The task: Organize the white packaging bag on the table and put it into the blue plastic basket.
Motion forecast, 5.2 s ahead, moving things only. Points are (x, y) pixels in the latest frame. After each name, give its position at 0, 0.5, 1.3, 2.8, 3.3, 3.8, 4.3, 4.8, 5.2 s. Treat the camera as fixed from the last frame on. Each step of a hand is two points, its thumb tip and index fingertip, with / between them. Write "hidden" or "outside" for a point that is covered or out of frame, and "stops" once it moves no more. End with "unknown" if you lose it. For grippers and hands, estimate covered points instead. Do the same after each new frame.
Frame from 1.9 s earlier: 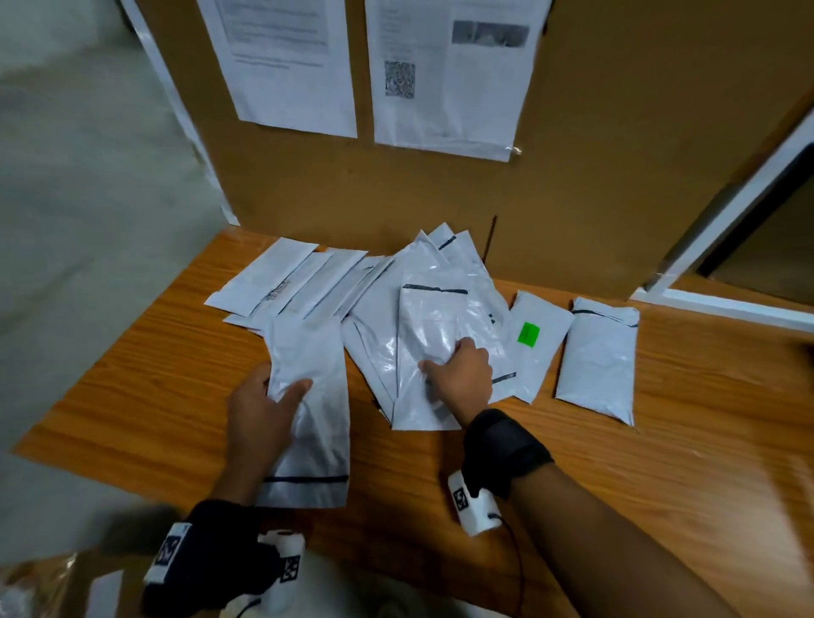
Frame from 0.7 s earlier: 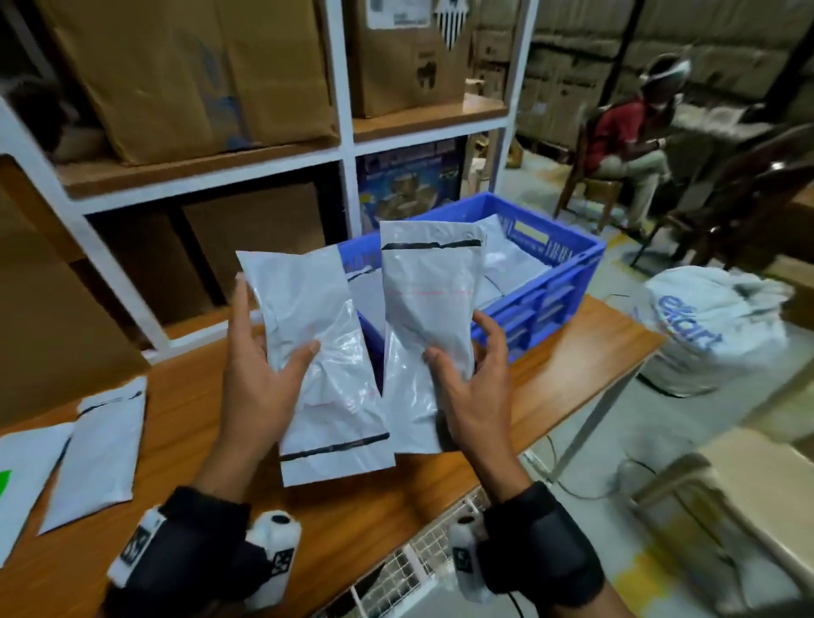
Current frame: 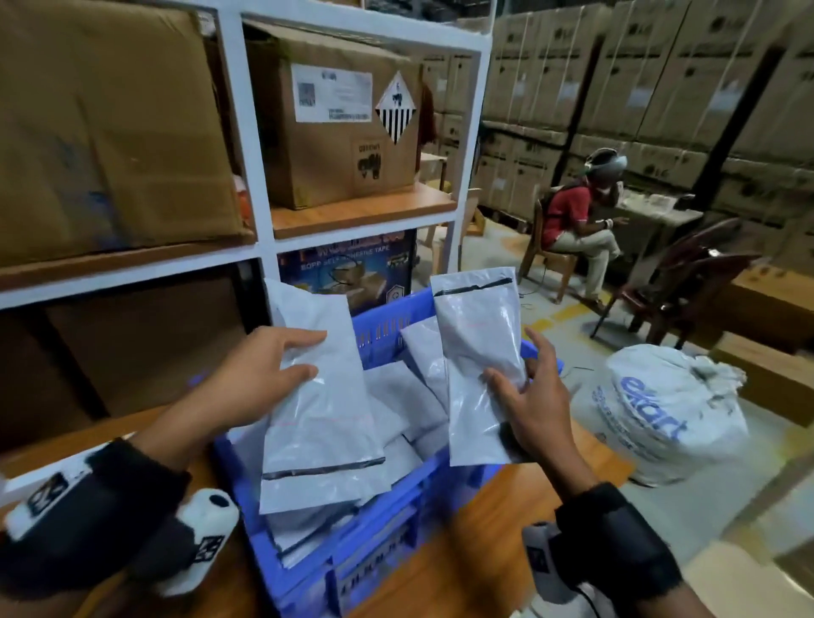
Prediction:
white bag with black stripe: (318, 398) (420, 378) (424, 391) (417, 399) (386, 413) stops
white bag with black stripe: (483, 367) (484, 347) (484, 359) (459, 378) (457, 368) stops
left hand: (316, 367)/(325, 329) (399, 369)/(392, 348) (441, 412)/(403, 361) (420, 436)/(390, 370) (420, 371)/(394, 324) (431, 419)/(372, 362) outside unknown
right hand: (490, 373)/(525, 330) (495, 354)/(497, 319) (495, 355)/(492, 329) (469, 391)/(427, 365) (467, 346)/(423, 297) (477, 395)/(465, 323) outside outside outside

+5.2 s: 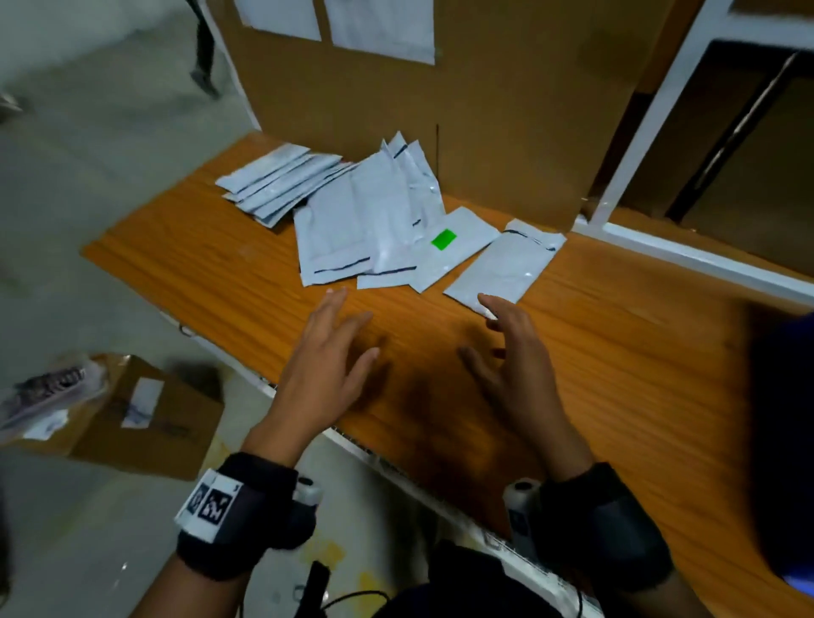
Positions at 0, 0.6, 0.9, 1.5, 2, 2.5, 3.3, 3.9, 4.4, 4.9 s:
white bag with black stripe: (333, 229) (333, 229) (339, 237) (338, 243) (295, 265) (477, 324) outside outside outside outside
white bag with black stripe: (385, 223) (385, 223) (378, 227) (385, 227) (419, 264) (633, 436) outside outside outside outside
plain white bag: hidden hidden hidden hidden (330, 270) (313, 269) stops
left hand: (377, 349)/(369, 311) (312, 224)/(310, 218) (313, 218)/(301, 232) (301, 230)/(297, 222) (280, 237)/(290, 220) (491, 309)/(498, 306) outside outside outside outside
right hand: (459, 344)/(480, 293) (399, 219)/(419, 192) (380, 209)/(410, 200) (401, 214)/(411, 209) (444, 245)/(475, 210) (682, 404)/(721, 361) outside unknown

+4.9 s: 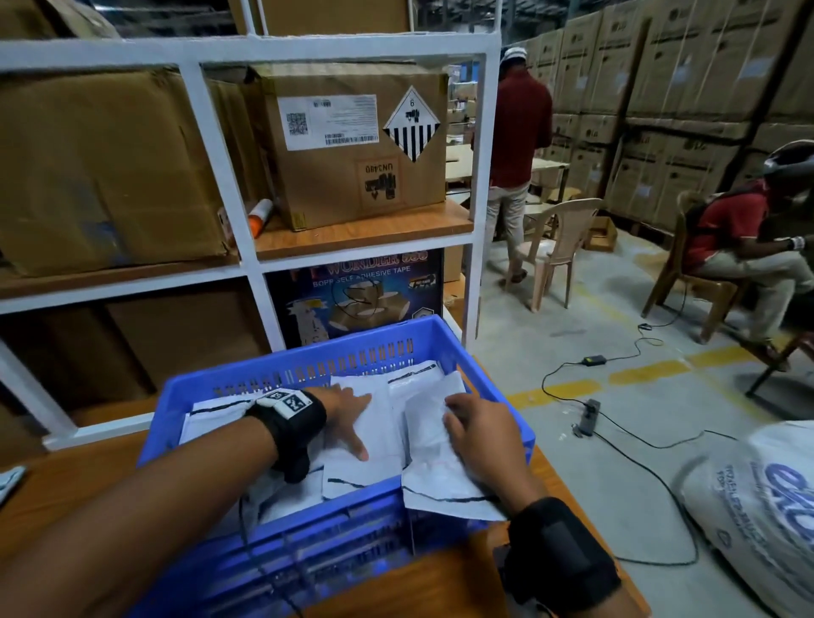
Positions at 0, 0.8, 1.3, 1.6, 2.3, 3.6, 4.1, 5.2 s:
white bag with black stripe: (445, 446) (441, 391) (430, 407) (426, 422) (415, 410) stops
left hand: (367, 455)/(365, 388) (378, 472)/(371, 393) (371, 439)/(358, 391) (369, 462)/(368, 384) (349, 395)/(335, 339) outside outside outside
right hand: (449, 412)/(448, 407) (442, 351)/(426, 341) (428, 376)/(415, 358) (432, 431)/(406, 379) (390, 370)/(387, 319) outside outside outside

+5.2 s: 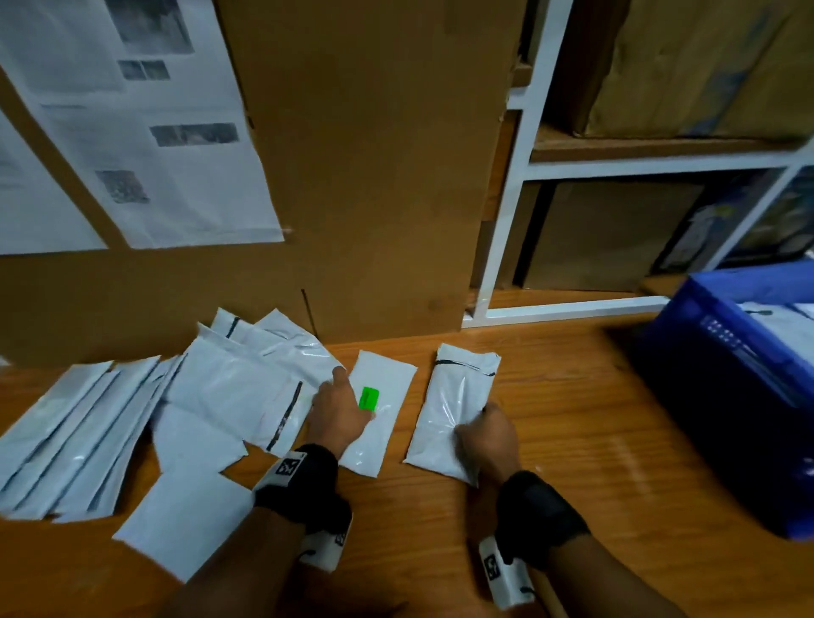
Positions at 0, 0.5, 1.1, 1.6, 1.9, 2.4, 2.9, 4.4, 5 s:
white bag with green sticker: (374, 412) (451, 403) outside outside outside outside outside outside outside
puffy white bag with black stripe: (453, 412) (565, 406) outside outside outside outside outside outside outside
left hand: (374, 413)/(346, 376) (454, 389)/(442, 334) outside outside outside outside outside outside outside
right hand: (461, 430)/(470, 420) (573, 423)/(598, 398) outside outside outside outside outside outside outside

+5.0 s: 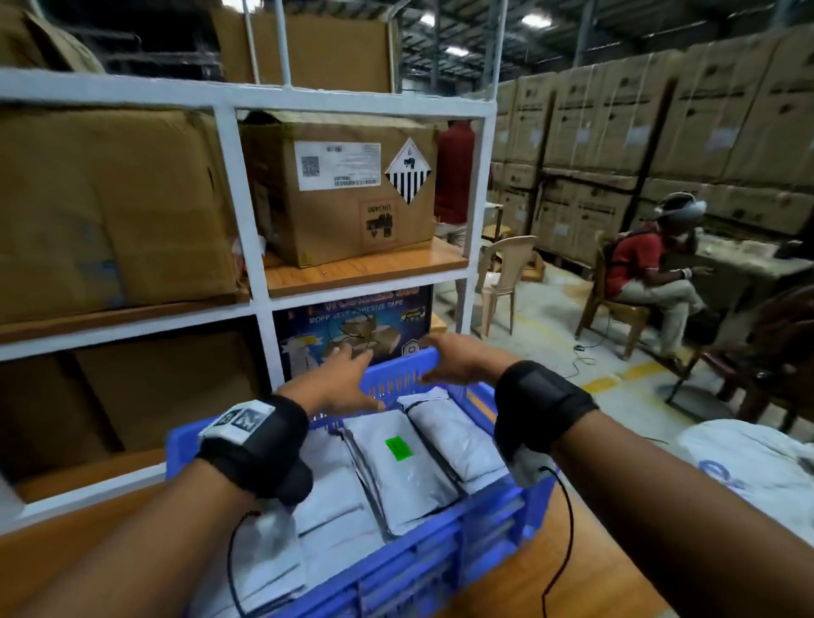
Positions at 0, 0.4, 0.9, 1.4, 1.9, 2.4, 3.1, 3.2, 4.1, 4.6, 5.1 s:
plain white bag: hidden hidden outside outside outside outside outside outside outside outside (165, 566)
white bag with black stripe: hidden hidden outside outside outside outside outside outside outside outside (318, 571)
left hand: (385, 403)/(367, 344) (380, 532)/(349, 450) outside unknown
right hand: (421, 380)/(424, 351) (430, 497)/(448, 414) outside unknown

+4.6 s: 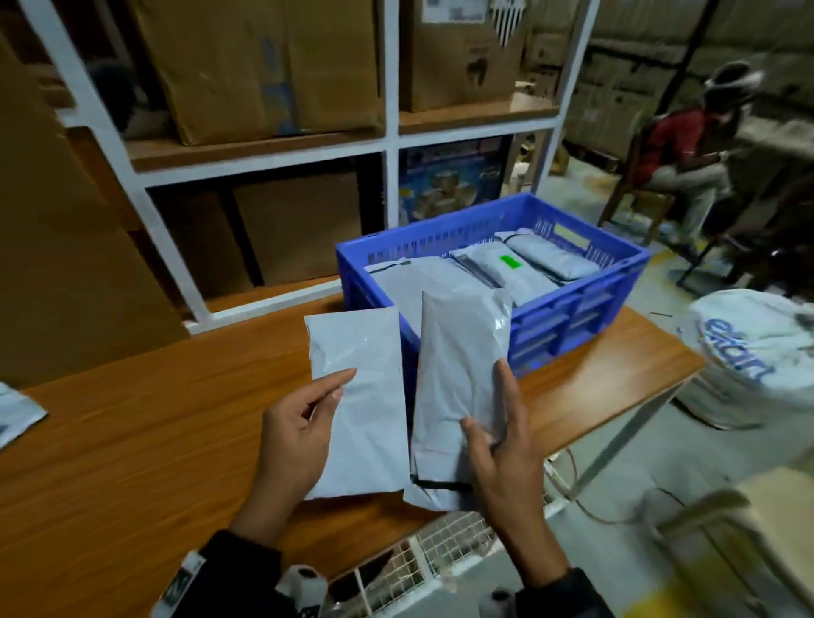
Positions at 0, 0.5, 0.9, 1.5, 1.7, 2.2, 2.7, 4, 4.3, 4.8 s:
plain white bag: (359, 401) (412, 293) (423, 253) (461, 278) (461, 283) (461, 284) (462, 284) (473, 273) stops
white bag with black stripe: (458, 395) (530, 283) (539, 252) (550, 245) (548, 250) (526, 227) (522, 265) (518, 263) (514, 257) (514, 257)
left hand: (338, 390)/(352, 373) (401, 273)/(410, 250) (418, 236)/(417, 215) (446, 266)/(433, 245) (487, 290)/(452, 251) (488, 289)/(447, 257) (485, 287)/(446, 254) (490, 274)/(432, 251) (471, 224)/(425, 184) (303, 441)/(227, 407)
right hand: (465, 418)/(500, 365) (536, 292)/(557, 252) (550, 251)/(550, 226) (557, 239)/(553, 220) (554, 244)/(548, 225) (533, 212)/(523, 194) (541, 270)/(501, 254) (532, 257)/(510, 239) (498, 202)/(469, 164) (368, 387)/(343, 307)

